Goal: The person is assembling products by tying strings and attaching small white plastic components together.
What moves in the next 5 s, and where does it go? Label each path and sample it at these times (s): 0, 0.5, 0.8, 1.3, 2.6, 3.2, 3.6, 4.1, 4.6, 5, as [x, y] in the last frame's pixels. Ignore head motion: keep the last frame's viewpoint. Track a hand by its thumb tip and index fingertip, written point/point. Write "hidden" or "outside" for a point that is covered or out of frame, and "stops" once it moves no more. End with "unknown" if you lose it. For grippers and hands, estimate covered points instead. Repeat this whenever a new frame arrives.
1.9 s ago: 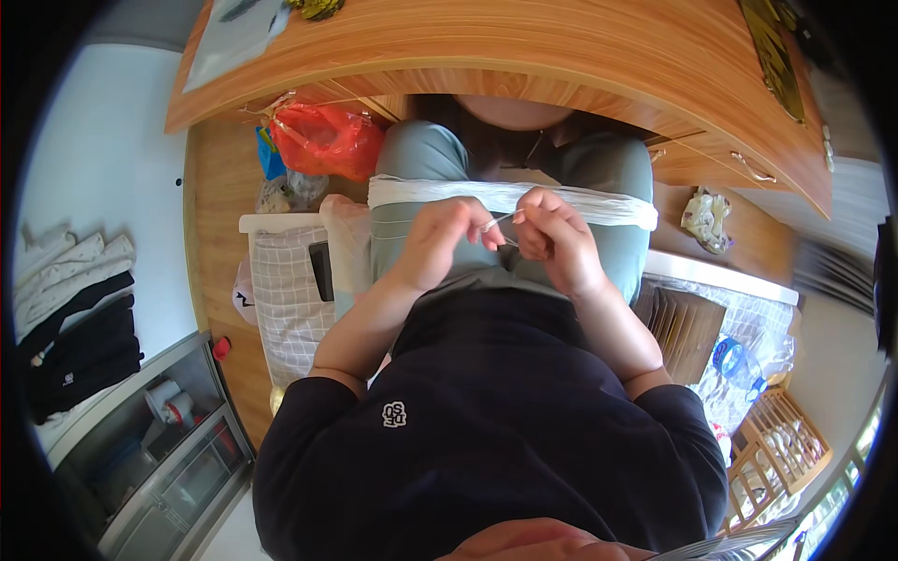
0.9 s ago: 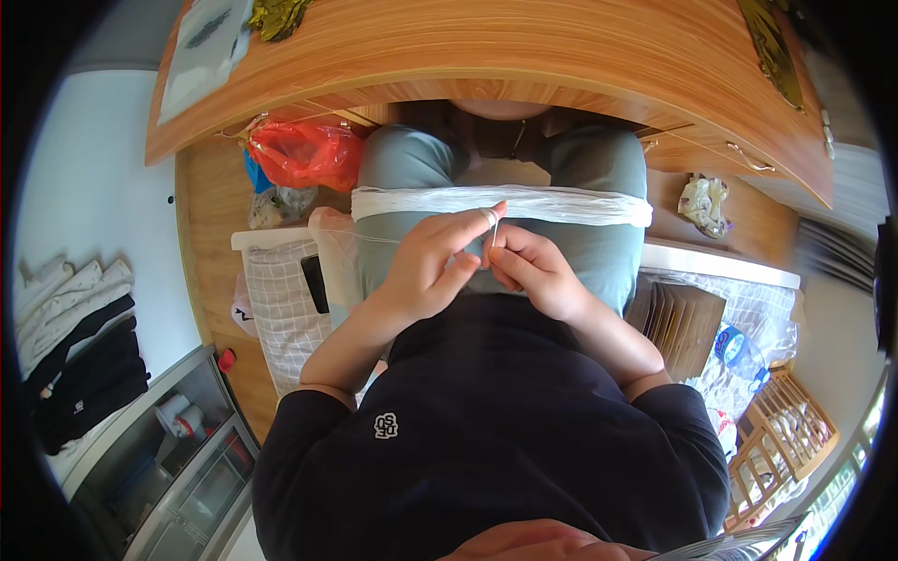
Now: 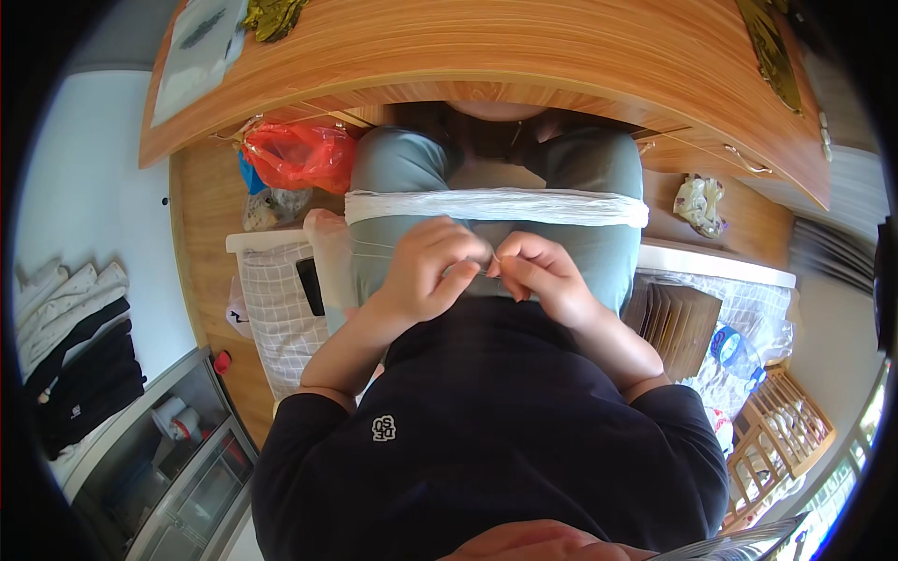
white string (small coil): [491, 259] [488, 219] [484, 223] [437, 224] [461, 221] [480, 272] [485, 266] [490, 260] [497, 263] [503, 265]
left hand: [470, 270]/[487, 254] [484, 266]/[493, 234] [480, 252]/[481, 233] [398, 202]/[449, 232] [457, 240]/[473, 230] [490, 291]/[485, 275] [494, 295]/[495, 284] [486, 273]/[486, 265] [493, 280]/[491, 268] [494, 270]/[477, 251]
right hand: [508, 261]/[496, 274] [497, 262]/[495, 280] [498, 260]/[492, 276] [476, 267]/[473, 281] [483, 245]/[478, 266] [498, 276]/[502, 262] [496, 282]/[510, 273] [512, 249]/[519, 246] [506, 263]/[512, 261] [517, 256]/[520, 257]

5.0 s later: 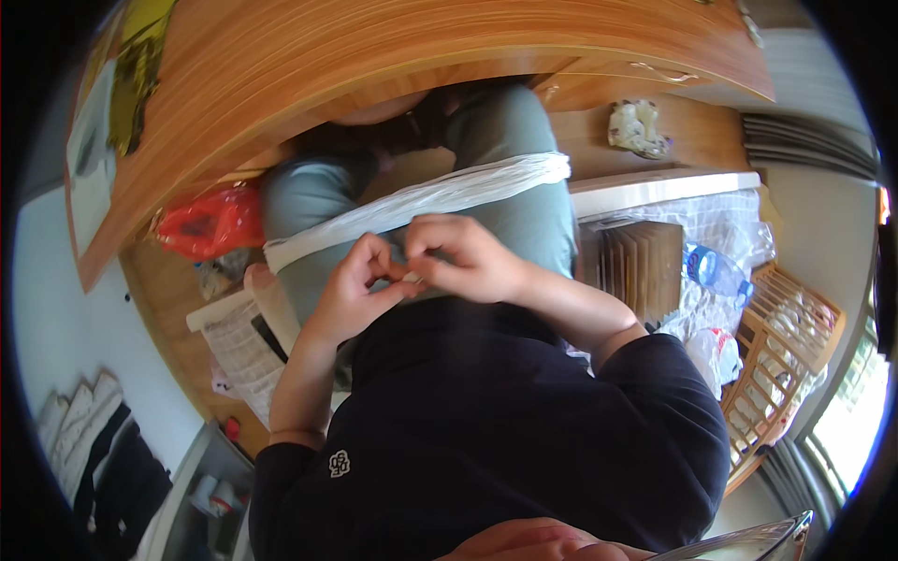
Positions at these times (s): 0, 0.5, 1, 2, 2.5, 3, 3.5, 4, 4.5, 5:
white string (small coil): [413, 278] [407, 256] [407, 242] [403, 248] [406, 252] [405, 248] [399, 243] [415, 234] [774, 71] [766, 63]
left hand: [409, 284]/[386, 270] [398, 261]/[372, 254] [403, 248]/[380, 233] [395, 252]/[380, 243] [398, 260]/[382, 247] [401, 258]/[384, 246] [397, 254]/[378, 244] [406, 246]/[390, 232] outside/[341, 551] outside
right hand: [420, 266]/[425, 265] [418, 261]/[404, 244] [424, 226]/[410, 220] [414, 252]/[411, 246] [403, 237]/[408, 253] [405, 234]/[407, 243] [410, 254]/[409, 232] [433, 225]/[432, 216] [787, 80]/[784, 80] [769, 57]/[767, 57]

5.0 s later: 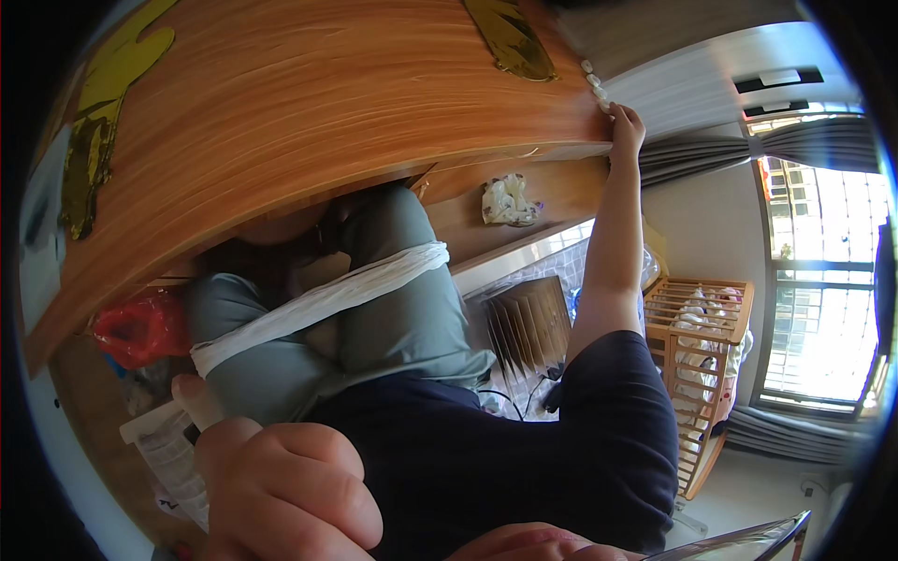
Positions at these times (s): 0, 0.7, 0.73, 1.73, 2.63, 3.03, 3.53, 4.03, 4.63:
white string (small coil): [610, 109] [609, 110] [610, 110] [585, 120] stops
left hand: outside outside outside [329, 526]/[350, 530] [267, 315]/[265, 300] [276, 313]/[271, 298] stops
right hand: [613, 103]/[612, 104] [615, 102]/[614, 105] [616, 102]/[614, 105] [473, 231]/[489, 228] [301, 298]/[301, 298] [303, 302]/[303, 298] [300, 301]/[300, 293] [297, 301]/[297, 295] [295, 308]/[292, 302]

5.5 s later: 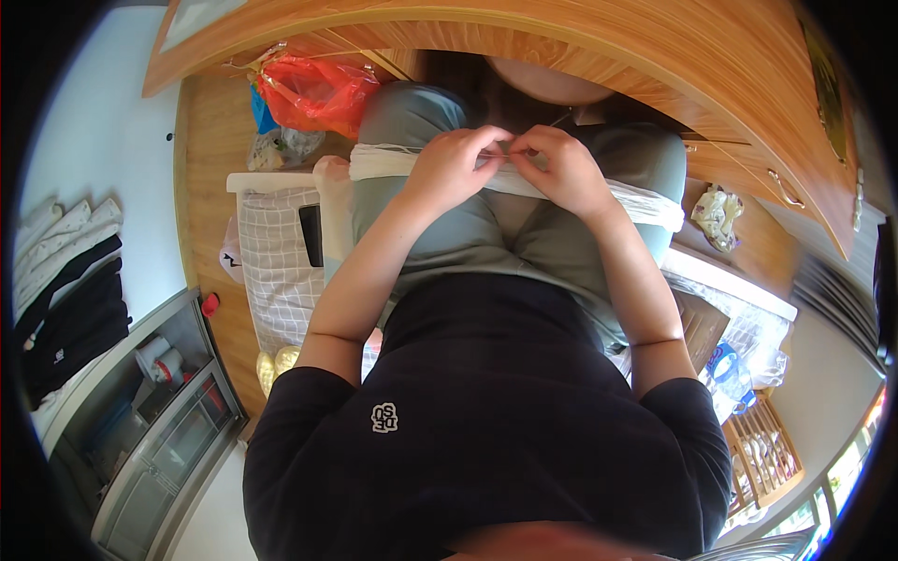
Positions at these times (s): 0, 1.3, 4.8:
white string strand: [507, 154] [501, 153] [450, 136]
left hand: [500, 160]/[506, 142] [480, 201]/[492, 188] [194, 128]/[170, 179]

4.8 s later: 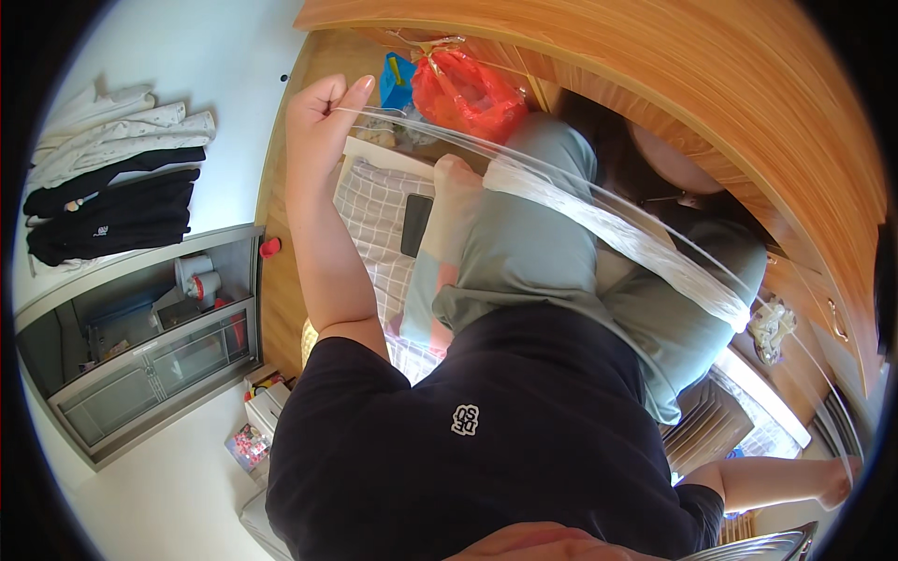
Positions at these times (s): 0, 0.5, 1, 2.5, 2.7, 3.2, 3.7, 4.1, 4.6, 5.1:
white string strand: [603, 192] [616, 228] [626, 261] [619, 275] [604, 297] [689, 311] [673, 270] [674, 212] [669, 216] [687, 223]

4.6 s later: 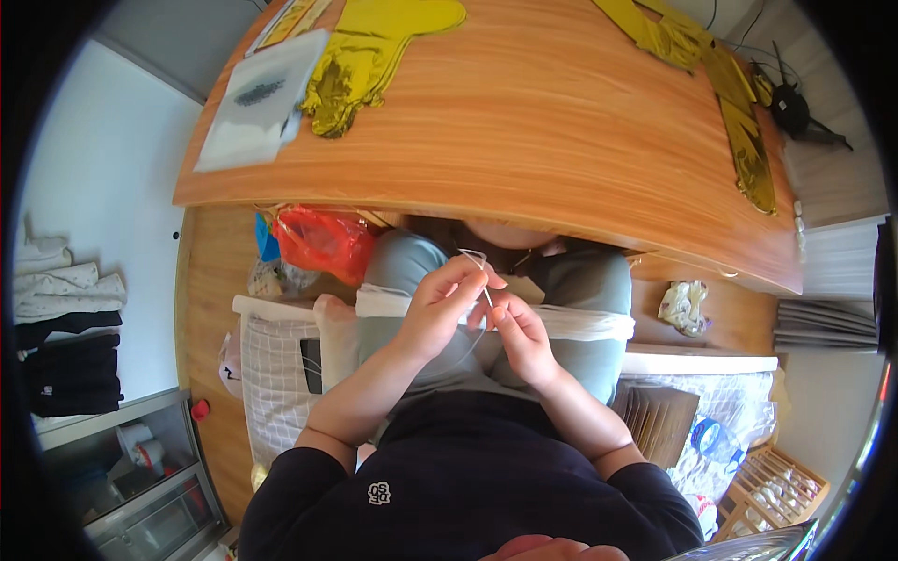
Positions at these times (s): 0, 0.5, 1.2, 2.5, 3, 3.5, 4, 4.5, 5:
white string strand: [485, 290] [508, 286] [509, 310] [487, 332] [476, 338] [501, 358] [463, 334] [441, 330] [478, 326]
left hand: [482, 278]/[495, 291] [479, 277]/[490, 297] [500, 310]/[490, 324] [436, 292]/[455, 335] [451, 312]/[475, 300] [480, 330]/[505, 285] [477, 334]/[497, 287] [472, 340]/[488, 292] [476, 338]/[495, 316]
right hand: [497, 312]/[488, 326] [535, 272]/[528, 294] [519, 311]/[510, 323] [506, 334]/[494, 349] [504, 357]/[494, 373] [526, 350]/[524, 369] [476, 384]/[479, 399] [478, 373]/[482, 385] [482, 357]/[477, 366]

